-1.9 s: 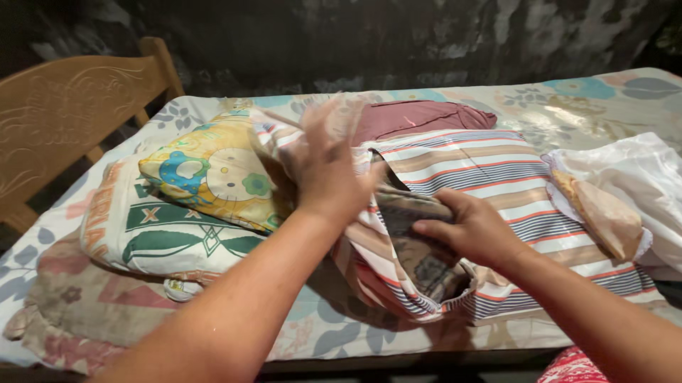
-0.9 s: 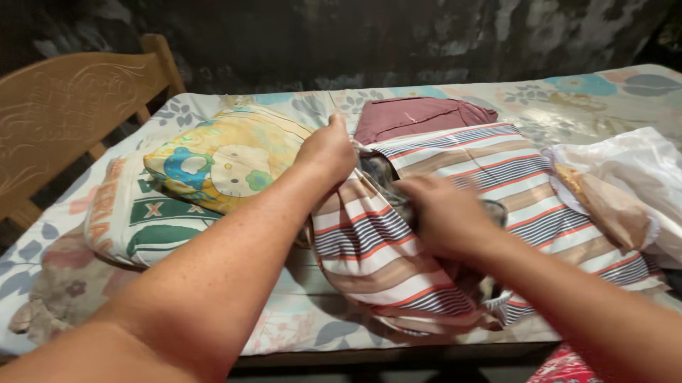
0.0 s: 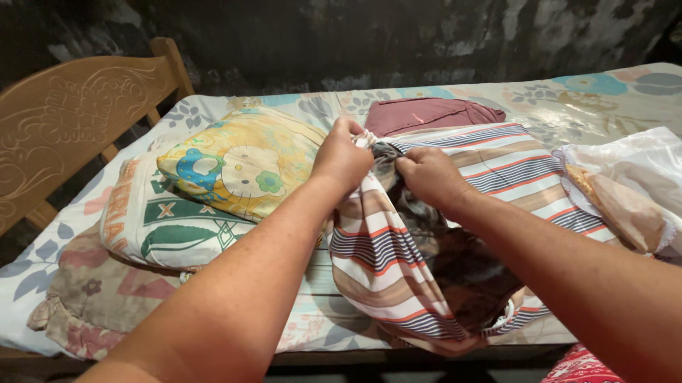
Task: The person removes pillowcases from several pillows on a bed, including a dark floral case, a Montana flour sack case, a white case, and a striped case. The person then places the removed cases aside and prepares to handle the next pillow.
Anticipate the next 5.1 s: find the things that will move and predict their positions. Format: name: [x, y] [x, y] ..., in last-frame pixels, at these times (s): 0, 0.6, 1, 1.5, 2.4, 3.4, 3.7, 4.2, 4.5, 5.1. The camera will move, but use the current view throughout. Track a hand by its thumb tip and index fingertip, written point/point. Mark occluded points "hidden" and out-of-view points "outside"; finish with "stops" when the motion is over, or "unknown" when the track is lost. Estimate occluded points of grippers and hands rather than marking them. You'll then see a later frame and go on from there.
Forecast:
striped pillowcase: [485, 186] [494, 185] [497, 198] [504, 199] [507, 235] [529, 245] [501, 247] [492, 221] [496, 222] [459, 212]
dark floral pillow with grey bands: [448, 250] [434, 245] [440, 259] [442, 252] [451, 245] [465, 218] [407, 214] [387, 202] [380, 153] [306, 152]
left hand: [367, 155]/[359, 135] [363, 192]/[369, 185] [377, 163]/[374, 173] [358, 150]/[350, 120] [387, 154]/[381, 135] [482, 244]/[407, 194] [424, 233]/[389, 203] [441, 264]/[389, 208] [353, 124]/[354, 121] [350, 181]/[361, 185]
right hand: [396, 162]/[398, 177] [407, 155]/[410, 171] [376, 209]/[390, 171] [390, 195]/[392, 174] [431, 146]/[438, 146] [493, 112]/[502, 123] [464, 148]/[453, 151] [426, 278]/[416, 241] [456, 279]/[458, 219] [541, 256]/[532, 258]

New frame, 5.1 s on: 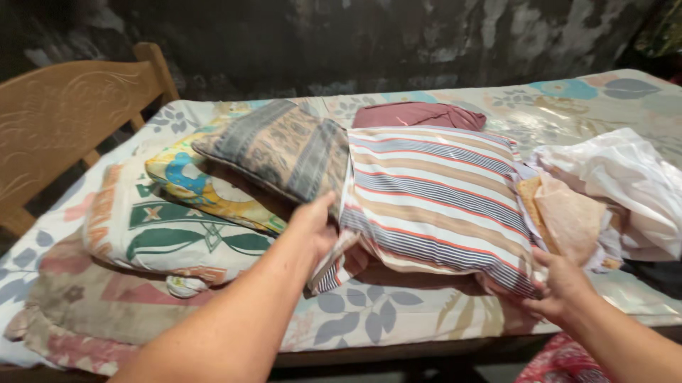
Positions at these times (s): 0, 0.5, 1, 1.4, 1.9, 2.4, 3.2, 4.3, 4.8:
striped pillowcase: [435, 207] [410, 182] [423, 198] [421, 200] [477, 243] [463, 141] [462, 158] [423, 177] [430, 171]
dark floral pillow with grey bands: [286, 151] [261, 143] [265, 145] [255, 154] [284, 196] [228, 145] [274, 206] [229, 154] [221, 152]
left hand: [330, 179]/[341, 183] [344, 191]/[339, 186] [382, 190]/[378, 189] [351, 193]/[347, 198] [396, 179]/[407, 166] [427, 69]/[433, 66] [312, 127]/[285, 119] [333, 145]/[337, 148] [248, 157]/[262, 153]
right hand: [511, 247]/[503, 250] [454, 188]/[431, 189] [443, 205]/[426, 210] [460, 192]/[448, 168] [507, 186]/[500, 175] [492, 141]/[488, 111] [534, 75]/[533, 77] [479, 197]/[464, 203] [547, 163]/[553, 168]

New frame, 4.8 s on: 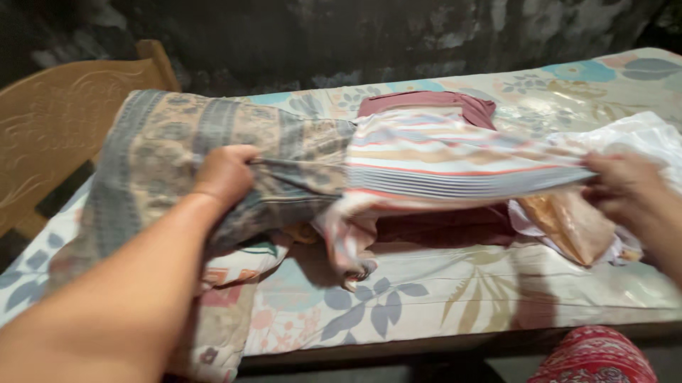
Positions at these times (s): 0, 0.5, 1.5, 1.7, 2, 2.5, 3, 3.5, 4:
striped pillowcase: [437, 168] [425, 183] [454, 193] [457, 191] [452, 188] [532, 145] [501, 166] [490, 181] [549, 169]
dark floral pillow with grey bands: [218, 160] [226, 171] [252, 190] [263, 200] [289, 203] [321, 173] [320, 215] [315, 233] [352, 156]
left hand: [246, 164]/[260, 158] [248, 171]/[257, 170] [267, 209]/[272, 209] [269, 172]/[259, 155] [200, 159]/[150, 161] [189, 157]/[183, 167] [222, 242]/[214, 249] [197, 255]/[194, 262] [220, 139]/[211, 140]
right hand: [563, 155]/[569, 161] [498, 183]/[494, 213] [483, 189]/[484, 217] [459, 231]/[477, 231] [464, 187]/[476, 214] [552, 200]/[552, 196] [464, 103]/[479, 76] [471, 127]/[459, 126] [583, 114]/[555, 103]

